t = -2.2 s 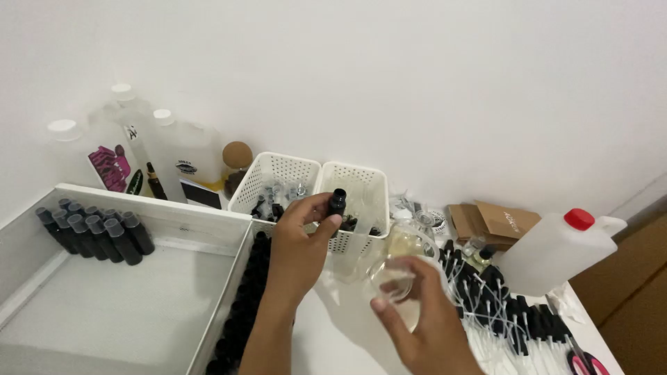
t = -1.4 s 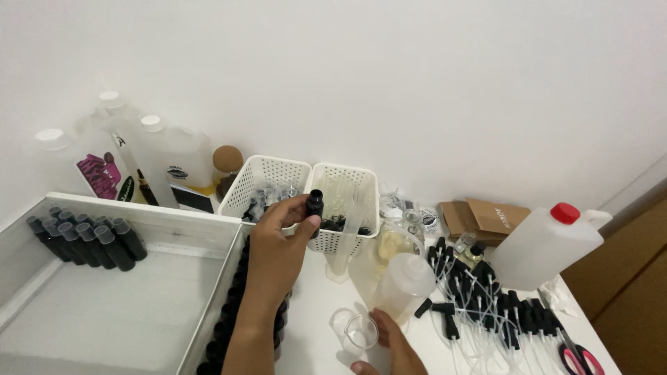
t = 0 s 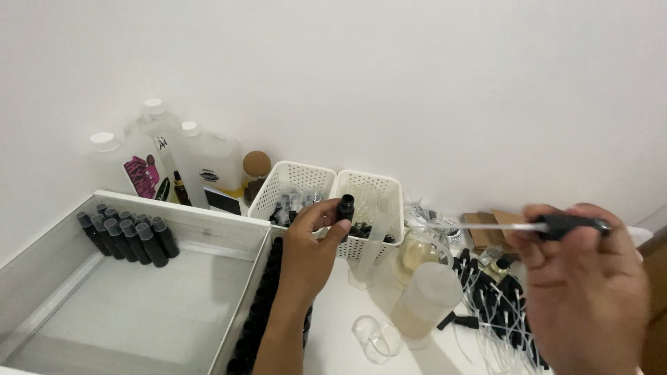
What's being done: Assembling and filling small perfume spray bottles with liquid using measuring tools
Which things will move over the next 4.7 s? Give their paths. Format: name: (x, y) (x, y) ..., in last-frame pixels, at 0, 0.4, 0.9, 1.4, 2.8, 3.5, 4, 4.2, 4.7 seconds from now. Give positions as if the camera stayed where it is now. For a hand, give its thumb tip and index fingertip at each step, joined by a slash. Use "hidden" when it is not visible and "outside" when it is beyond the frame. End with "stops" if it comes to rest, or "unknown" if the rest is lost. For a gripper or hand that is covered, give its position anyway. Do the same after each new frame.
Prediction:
small black perfume bottle: (344, 215) (352, 215) (358, 218) (350, 219) (340, 219) (346, 215) (356, 230) (355, 230) (352, 218)
black spray pump with dip tube: (565, 225) (461, 199) (406, 190) (381, 187) (361, 190) (351, 186) (360, 188) stops
left hand: (345, 224)/(342, 203) (354, 227)/(352, 204) (367, 223)/(363, 200) (363, 214)/(361, 196) (347, 202)/(357, 200) (343, 205)/(358, 206) (352, 213)/(370, 215) (353, 212)/(369, 218) (364, 218)/(364, 196)
right hand: (583, 235)/(575, 215) (471, 194)/(466, 196) (394, 197)/(405, 186) (369, 193)/(372, 185) (349, 193)/(351, 183) (347, 200)/(355, 201) (349, 195)/(373, 203) (358, 192)/(334, 200) (350, 196)/(350, 200)

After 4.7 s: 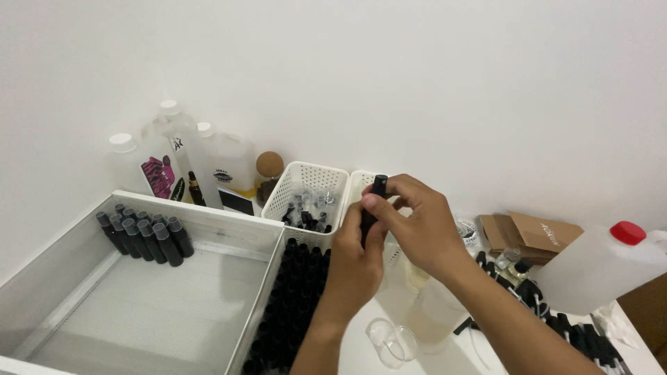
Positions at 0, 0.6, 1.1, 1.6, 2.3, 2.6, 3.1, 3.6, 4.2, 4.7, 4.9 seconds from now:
small black perfume bottle: (369, 221) (379, 220) (378, 219) (408, 214) (449, 194) (438, 199) (424, 209) (398, 220) (396, 230) (385, 238) (344, 235)
black spray pump with dip tube: (378, 187) (391, 190) (366, 189) (407, 169) (457, 147) (446, 153) (430, 165) (400, 189) (393, 204) (398, 222) (358, 225)
small clear plastic cap: hidden hidden hidden hidden hidden hidden (362, 162) (416, 171) (386, 192) (397, 213) (358, 219)
left hand: (381, 221)/(381, 198) (389, 229)/(390, 196) (379, 217)/(382, 201) (303, 190)/(302, 189) (296, 203)/(297, 197) (299, 198)/(298, 193) (350, 158)/(346, 155) (393, 170)/(388, 162) (370, 167)/(404, 197) (375, 190)/(407, 192) (341, 190)/(368, 186)
right hand: (367, 198)/(367, 203) (386, 198)/(366, 207) (406, 217)/(393, 180) (427, 236)/(425, 225) (466, 217)/(451, 203) (458, 224)/(444, 209) (442, 235)/(424, 218) (415, 247)/(399, 235) (405, 249)/(417, 240) (405, 255)/(423, 243) (458, 240)/(467, 233)

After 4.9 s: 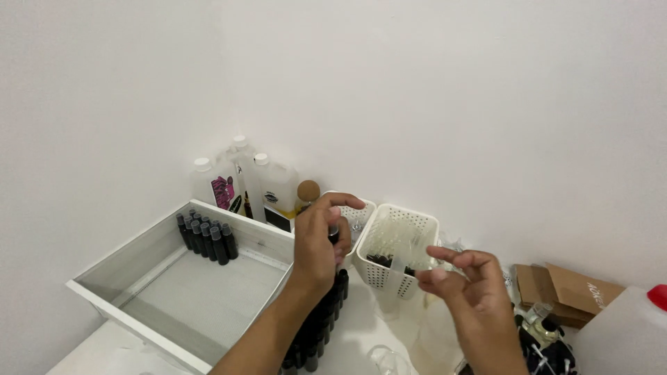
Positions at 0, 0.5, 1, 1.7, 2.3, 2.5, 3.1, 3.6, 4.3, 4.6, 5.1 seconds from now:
small black perfume bottle: (333, 248) (261, 221) (262, 269) (258, 260) (242, 247) (242, 250) (241, 252) stops
black spray pump with dip tube: (333, 236) hidden hidden hidden hidden hidden hidden (233, 238) stops
small clear plastic cap: (333, 231) hidden hidden hidden hidden hidden hidden (231, 233) stops
left hand: (334, 210)/(361, 211) (257, 186)/(271, 202) (262, 224)/(257, 238) (240, 253)/(242, 249) (228, 237)/(246, 233) (230, 239)/(244, 237) (226, 242)/(240, 242) (340, 281)/(347, 261) (391, 319)/(389, 299) stops
right hand: (442, 271)/(454, 267) (512, 268)/(523, 264) (500, 265)/(506, 268) (486, 272)/(488, 272) (480, 269)/(480, 272) (482, 270)/(482, 272) (485, 277)/(482, 271) (490, 273)/(491, 264) (460, 292)/(471, 263) (446, 297)/(447, 266) (447, 321)/(455, 263)

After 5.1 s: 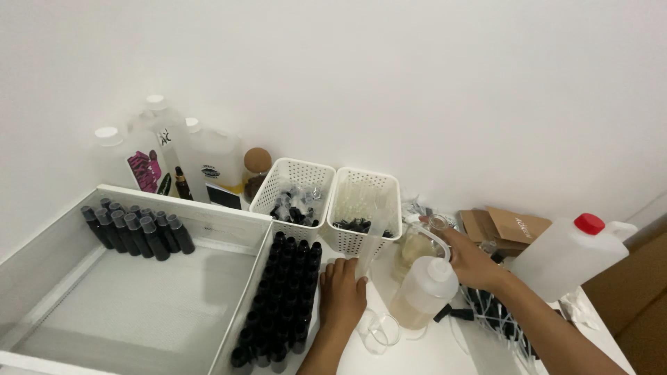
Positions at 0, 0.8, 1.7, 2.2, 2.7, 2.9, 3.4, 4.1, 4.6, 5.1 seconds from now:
glass bottle of yellowish liquid: (421, 245) (439, 221) (427, 219) stops
right hand: (423, 271)/(421, 216) (435, 248)/(425, 199) (429, 247)/(401, 204) (440, 242)/(398, 204) (439, 240)/(400, 204) (435, 245)/(398, 204) stops

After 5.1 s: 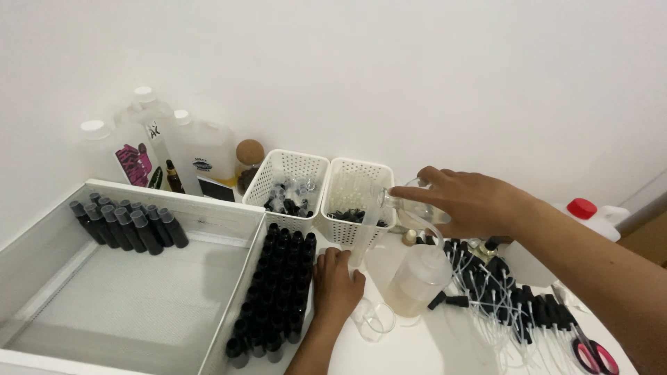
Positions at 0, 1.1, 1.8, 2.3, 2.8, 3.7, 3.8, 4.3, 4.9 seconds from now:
glass bottle of yellowish liquid: (419, 204) (419, 205) (418, 205) (417, 213) (419, 221) (417, 233) stops
right hand: (426, 231)/(390, 192) (432, 231)/(389, 191) (432, 230)/(390, 191) (417, 244)/(407, 185) (419, 237)/(430, 200) (440, 246)/(437, 204) (459, 248)/(454, 212) (402, 301)/(428, 266) (422, 305)/(448, 271)

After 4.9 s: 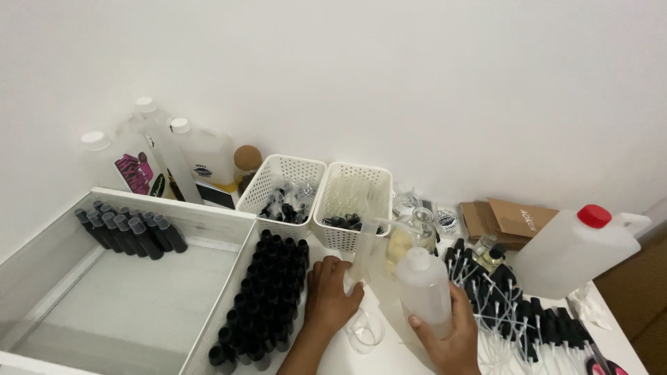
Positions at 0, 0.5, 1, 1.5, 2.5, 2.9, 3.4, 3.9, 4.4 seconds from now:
right hand: (414, 318)/(444, 282) (420, 316)/(444, 291) (425, 316)/(449, 293) stops

